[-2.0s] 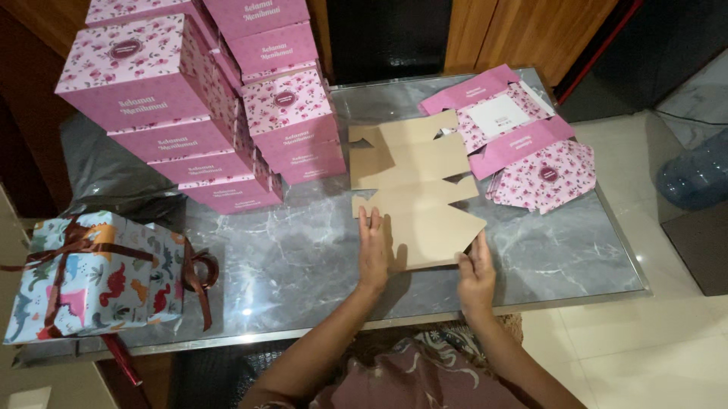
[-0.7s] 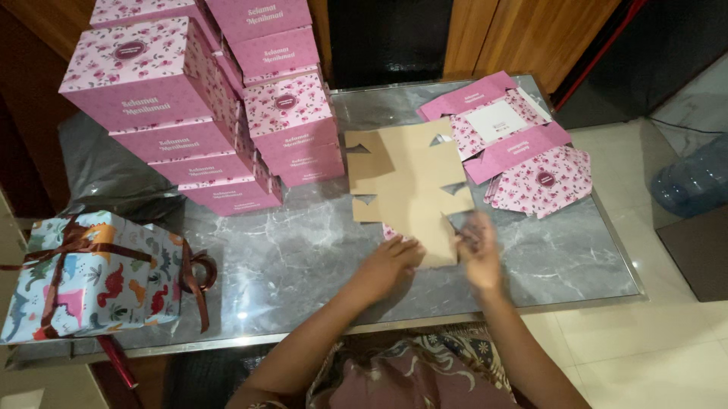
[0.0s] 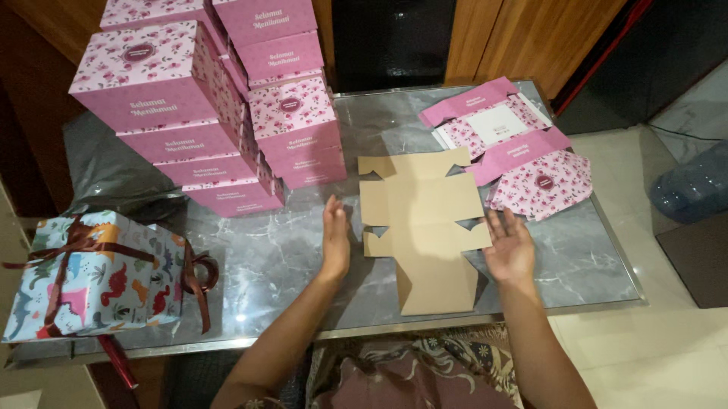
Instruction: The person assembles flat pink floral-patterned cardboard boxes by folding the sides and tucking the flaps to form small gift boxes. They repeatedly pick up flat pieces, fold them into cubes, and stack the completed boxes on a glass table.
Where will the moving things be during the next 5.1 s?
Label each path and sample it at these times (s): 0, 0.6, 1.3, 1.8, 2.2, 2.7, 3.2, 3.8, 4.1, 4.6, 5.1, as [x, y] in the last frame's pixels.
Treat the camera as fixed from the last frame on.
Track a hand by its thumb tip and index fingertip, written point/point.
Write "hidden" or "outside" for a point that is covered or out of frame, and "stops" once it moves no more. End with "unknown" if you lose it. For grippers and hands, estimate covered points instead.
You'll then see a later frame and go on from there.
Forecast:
pink floral cardboard box: [425, 225] [416, 228] [431, 252] [431, 250] [434, 260] [433, 242] [408, 239] [440, 246] [446, 225] [440, 216] [425, 202]
left hand: [338, 214]/[333, 200] [375, 202]/[372, 180] [431, 271]/[420, 224] [353, 184]/[350, 175] [414, 189]/[396, 167] [368, 184]/[351, 164] [325, 208]/[326, 193] [357, 259]/[358, 229] [364, 288]/[377, 253] [378, 270]/[383, 262] [396, 276]/[400, 270]
right hand: [520, 221]/[506, 211] [435, 237]/[442, 205] [499, 199]/[490, 201] [464, 184]/[462, 174] [420, 219]/[415, 185] [462, 194]/[452, 144] [486, 263]/[485, 208] [506, 224]/[502, 218] [530, 169]/[513, 158] [492, 228]/[498, 207] [456, 253]/[473, 211]

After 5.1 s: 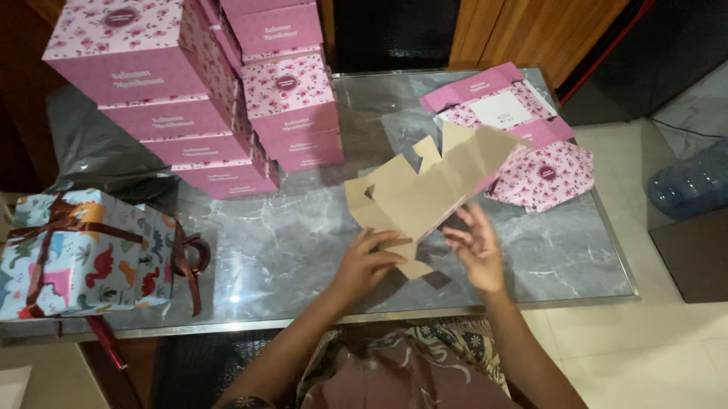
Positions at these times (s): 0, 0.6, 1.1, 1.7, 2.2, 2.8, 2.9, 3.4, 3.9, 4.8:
pink floral cardboard box: [427, 193] [424, 190] [439, 193] [426, 168] [441, 167] [442, 167] [438, 177] [426, 197] [423, 195] [431, 199]
left hand: [394, 268]/[399, 262] [441, 224]/[430, 199] [445, 215]/[453, 211] [450, 242]/[456, 209] [458, 253]/[467, 215] [456, 217]/[461, 228] [453, 208]/[459, 221] [458, 227]/[470, 210] [375, 210]/[391, 209] [411, 211]/[414, 206]
right hand: [456, 246]/[475, 204] [418, 275]/[459, 230] [454, 259]/[488, 230] [441, 252]/[459, 227] [450, 237]/[471, 231] [442, 248]/[465, 246] [443, 247]/[465, 244] [472, 222]/[484, 226] [437, 254]/[438, 237] [470, 232]/[473, 229]

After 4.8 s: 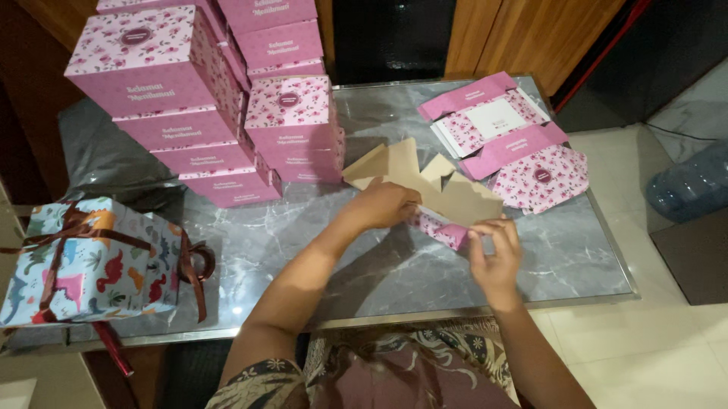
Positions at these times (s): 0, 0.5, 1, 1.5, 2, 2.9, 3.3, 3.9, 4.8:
pink floral cardboard box: [432, 199] [438, 200] [437, 192] [459, 190] [452, 184] [456, 176] [452, 194] [448, 202] [466, 227]
left hand: [413, 211]/[416, 207] [433, 214]/[437, 210] [438, 221]/[441, 218] [406, 215]/[416, 185] [437, 224]/[438, 217] [443, 203]/[430, 183] [440, 195]/[448, 208] [437, 199]/[448, 209] [412, 207]/[434, 203]
right hand: [471, 230]/[474, 227] [479, 230]/[480, 225] [461, 239]/[462, 235] [490, 229]/[492, 221] [478, 228]/[467, 221] [451, 224]/[466, 201] [457, 229]/[469, 202] [455, 230]/[461, 210] [502, 204]/[507, 197]

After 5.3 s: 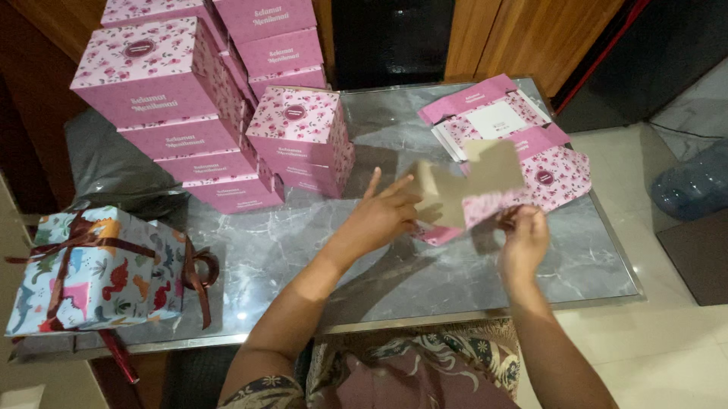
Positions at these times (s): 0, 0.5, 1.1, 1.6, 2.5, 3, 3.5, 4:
pink floral cardboard box: [461, 199] [444, 196] [448, 193] [443, 206] [432, 236] [440, 216] stops
left hand: [412, 233]/[414, 226] [426, 232]/[439, 212] [428, 232]/[445, 188] [431, 235]/[445, 187] [385, 236]/[403, 225] [383, 218]/[378, 192] [397, 216]/[365, 184] [407, 222]/[399, 202]
right hand: [514, 213]/[507, 216] [449, 226]/[455, 196] [454, 220]/[463, 207] [447, 233]/[442, 226] [452, 253]/[464, 199] [452, 234]/[481, 206] [457, 223]/[499, 193] [451, 223]/[475, 201]

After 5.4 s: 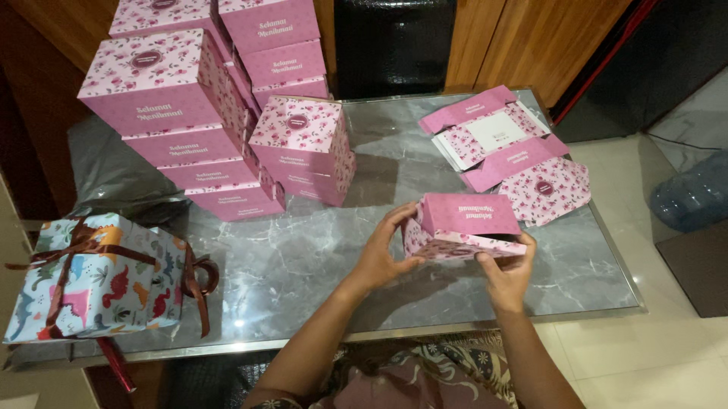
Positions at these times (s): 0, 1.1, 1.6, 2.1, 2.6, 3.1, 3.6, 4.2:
pink floral cardboard box: [463, 227] [419, 234] [418, 220] [412, 228] [427, 215] [435, 218] [436, 220] [416, 218]
left hand: [423, 263]/[413, 210] [407, 260]/[374, 198] [396, 249]/[373, 188] [394, 244]/[373, 194] [407, 250]/[387, 183] [424, 250]/[418, 196] [420, 253]/[415, 197] [392, 244]/[394, 216]
right hand: [482, 255]/[511, 231] [430, 270]/[463, 259] [443, 251]/[474, 220] [429, 260]/[460, 241] [439, 250]/[457, 225] [440, 232]/[459, 245] [434, 232]/[449, 233] [438, 255]/[489, 220]

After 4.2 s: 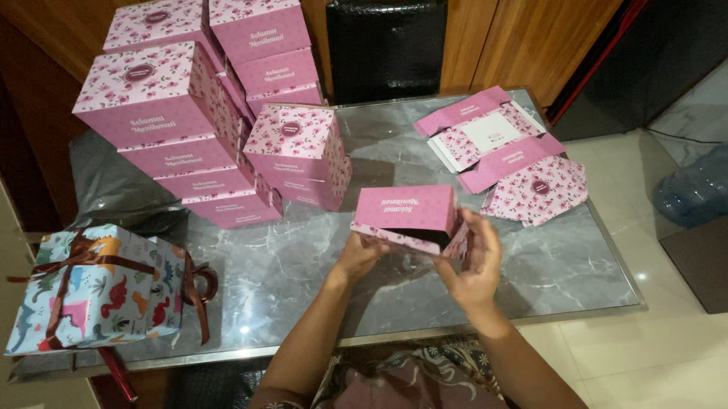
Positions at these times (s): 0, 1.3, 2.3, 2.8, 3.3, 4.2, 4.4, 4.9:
pink floral cardboard box: [409, 220] [417, 222] [424, 227] [426, 230] [412, 246] [297, 105] [288, 103] [281, 103]
left hand: [388, 247]/[389, 219] [374, 209]/[389, 193] [400, 229]/[390, 203] [406, 235]/[393, 206] [376, 213]/[368, 191] [345, 218]/[344, 209] [346, 212]/[345, 202] [350, 204]/[348, 191]
right hand: [432, 256]/[480, 220] [455, 227]/[453, 204] [451, 224]/[454, 212] [446, 225]/[453, 216] [435, 242]/[450, 209] [330, 84]/[334, 82] [332, 81]/[336, 77] [331, 99]/[329, 79]

